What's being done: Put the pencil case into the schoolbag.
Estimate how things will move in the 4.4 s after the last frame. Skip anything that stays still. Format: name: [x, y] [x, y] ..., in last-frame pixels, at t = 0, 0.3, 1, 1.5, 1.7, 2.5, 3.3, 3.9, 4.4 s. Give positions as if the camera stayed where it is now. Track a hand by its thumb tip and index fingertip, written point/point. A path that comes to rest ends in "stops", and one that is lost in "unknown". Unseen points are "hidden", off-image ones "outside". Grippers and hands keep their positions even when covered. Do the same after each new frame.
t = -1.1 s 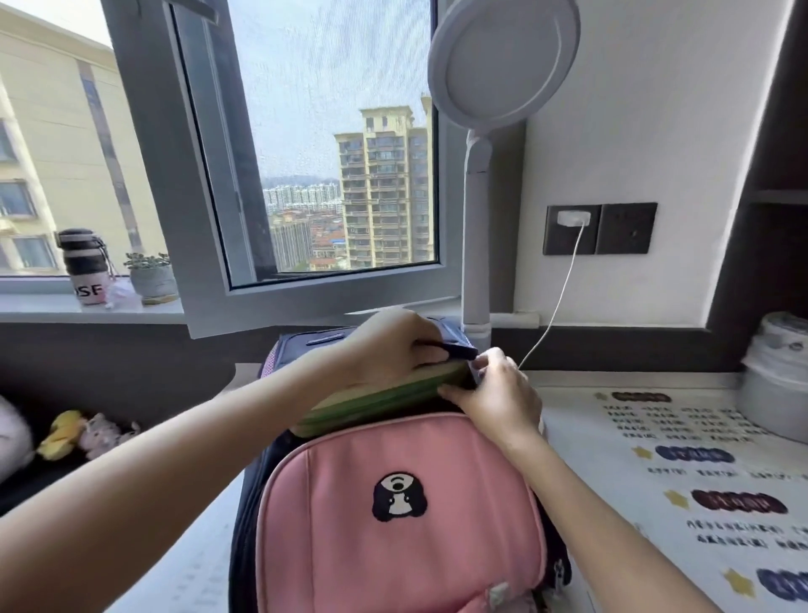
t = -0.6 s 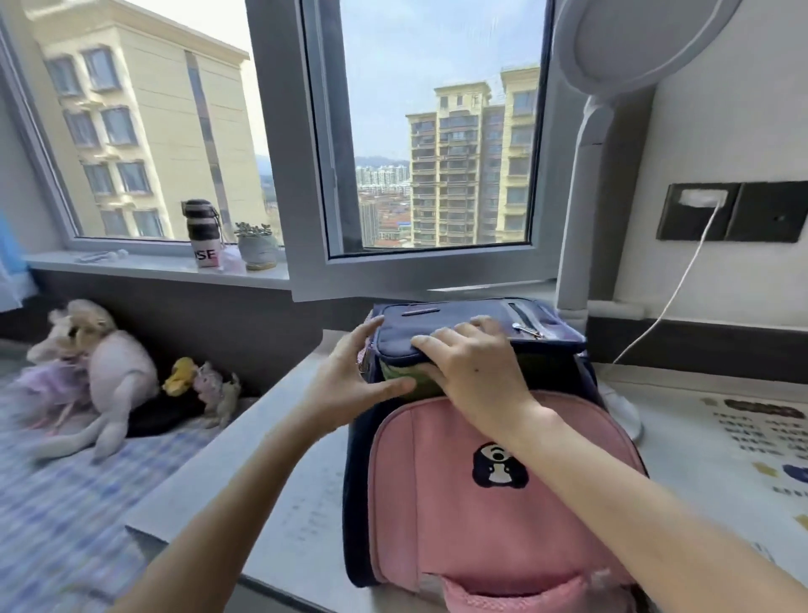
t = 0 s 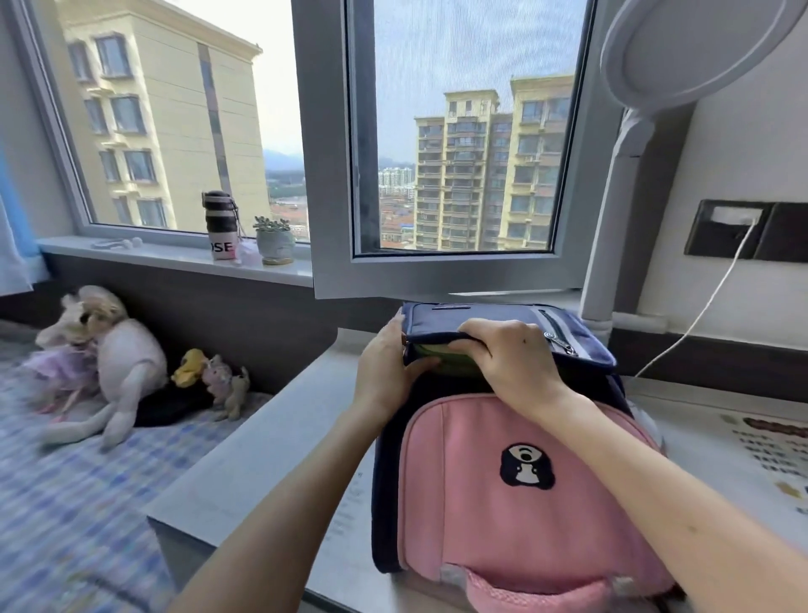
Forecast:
pink and navy schoolbag: [515, 449] [516, 450] [528, 464] [527, 462] [527, 460] [525, 458] [547, 439] [401, 359] [368, 327]
left hand: [438, 356]/[414, 311] [409, 359]/[417, 360] [410, 382]/[404, 404] [384, 373]/[395, 361] [418, 373]/[434, 359] [539, 403]/[527, 360] [528, 280]/[491, 296] [342, 278]/[370, 305] [361, 268]/[370, 291]
right hand: [447, 338]/[456, 339] [452, 369]/[444, 356] [452, 406]/[447, 398] [419, 400]/[427, 412] [420, 395]/[426, 403] [617, 399]/[638, 421] [709, 399]/[716, 368] [441, 384]/[511, 327] [429, 350]/[475, 313]

